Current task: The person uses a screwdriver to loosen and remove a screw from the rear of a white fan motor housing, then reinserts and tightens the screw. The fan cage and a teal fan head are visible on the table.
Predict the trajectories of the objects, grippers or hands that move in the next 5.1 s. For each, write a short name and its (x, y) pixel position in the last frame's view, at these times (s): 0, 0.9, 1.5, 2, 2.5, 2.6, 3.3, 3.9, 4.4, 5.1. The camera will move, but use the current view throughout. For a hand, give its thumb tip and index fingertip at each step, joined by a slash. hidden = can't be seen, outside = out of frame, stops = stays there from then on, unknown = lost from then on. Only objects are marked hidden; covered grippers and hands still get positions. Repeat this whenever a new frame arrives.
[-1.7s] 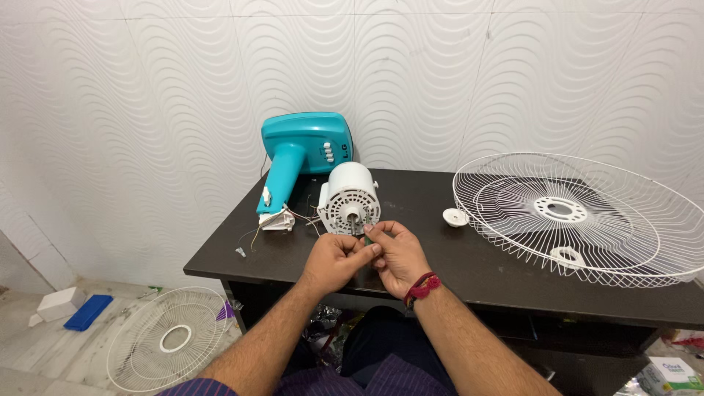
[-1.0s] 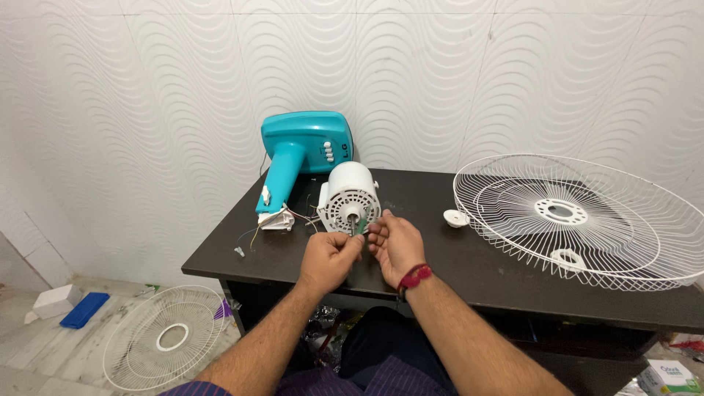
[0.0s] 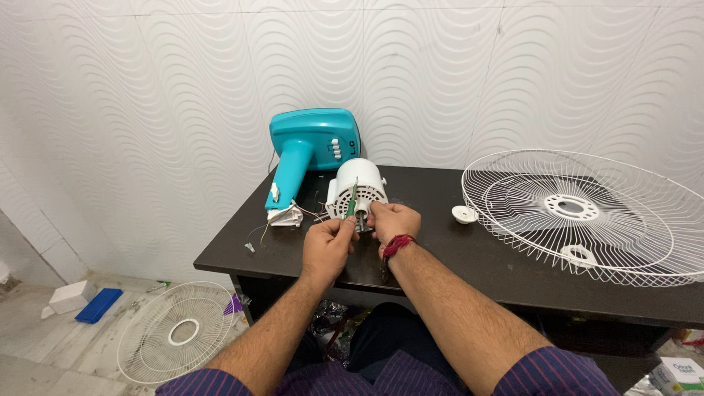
green-handled screwdriver: (352, 204) (360, 206) (363, 207) (388, 226) stops
round white plastic cap: (464, 213) (464, 213) (464, 213) (464, 213) (453, 209) (450, 208) (426, 211) (447, 205) stops
white plastic ring nut: (579, 255) (579, 255) (579, 255) (579, 255) (579, 255) (579, 255) (579, 255) (579, 255) (553, 252) (421, 213)
left hand: (353, 219)/(356, 242) (359, 224)/(359, 245) (362, 225)/(362, 246) (381, 245)/(374, 257) (378, 243)/(375, 250) (379, 243)/(374, 251) (378, 243)/(374, 252) (380, 244)/(374, 247) (374, 247)/(367, 249) (376, 246)/(371, 252)
right hand: (372, 205)/(373, 210) (373, 205)/(373, 209) (396, 229)/(396, 234) (424, 238)/(426, 240) (441, 220)/(443, 224) (443, 216)/(447, 217) (424, 228)/(426, 231) (479, 261)/(484, 263) (512, 263)/(512, 267) (413, 234)/(416, 237)

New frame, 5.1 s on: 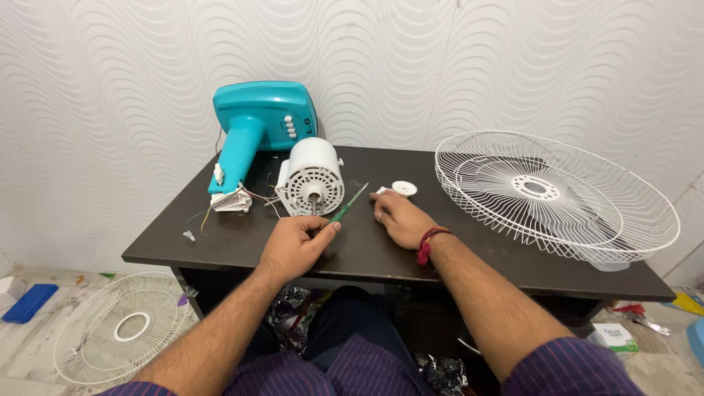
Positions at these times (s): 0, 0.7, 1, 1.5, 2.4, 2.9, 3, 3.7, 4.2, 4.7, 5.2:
green-handled screwdriver: (347, 207) (343, 204) (344, 205) (342, 208) (340, 222) (340, 227) (337, 223) (333, 216) stops
white plastic ring nut: (383, 192) (397, 202) stops
left hand: (337, 227)/(332, 234) (334, 224)/(331, 232) (334, 224)/(332, 232) (336, 228)/(333, 236) (315, 214)/(305, 198) (309, 208)/(302, 192) (310, 209)/(303, 194) (318, 213)/(309, 196) stops
right hand: (376, 215)/(379, 217) (406, 198)/(407, 196) (419, 197)/(413, 193) (343, 219)/(327, 202) (342, 219)/(337, 218) (338, 235)/(343, 227) (337, 230)/(339, 220) (336, 222)/(337, 216) (337, 221)/(335, 216) (329, 220)/(335, 222) (332, 216)/(337, 209)

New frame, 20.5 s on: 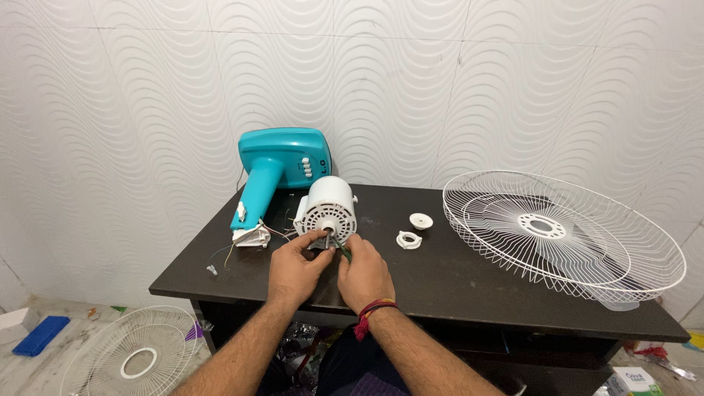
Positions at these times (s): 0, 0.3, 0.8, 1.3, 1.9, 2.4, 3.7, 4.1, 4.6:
green-handled screwdriver: (344, 251) (343, 251) (348, 253) (387, 236) hidden hidden (376, 241) (379, 238) (355, 254)
left hand: (331, 254)/(324, 235) (333, 253)/(326, 236) (333, 252)/(323, 235) (331, 251)/(323, 235) (331, 256)/(323, 240) (337, 257)/(329, 242) (333, 252)/(324, 248) (331, 246)/(323, 251) (334, 252)/(328, 259)
right hand: (344, 255)/(348, 252) (345, 252)/(350, 258) (347, 260)/(348, 251) (381, 256)/(376, 235) (356, 250)/(360, 248) (337, 250)/(343, 248) (369, 242)/(378, 238) (382, 245)/(390, 249) (362, 257)/(350, 263)

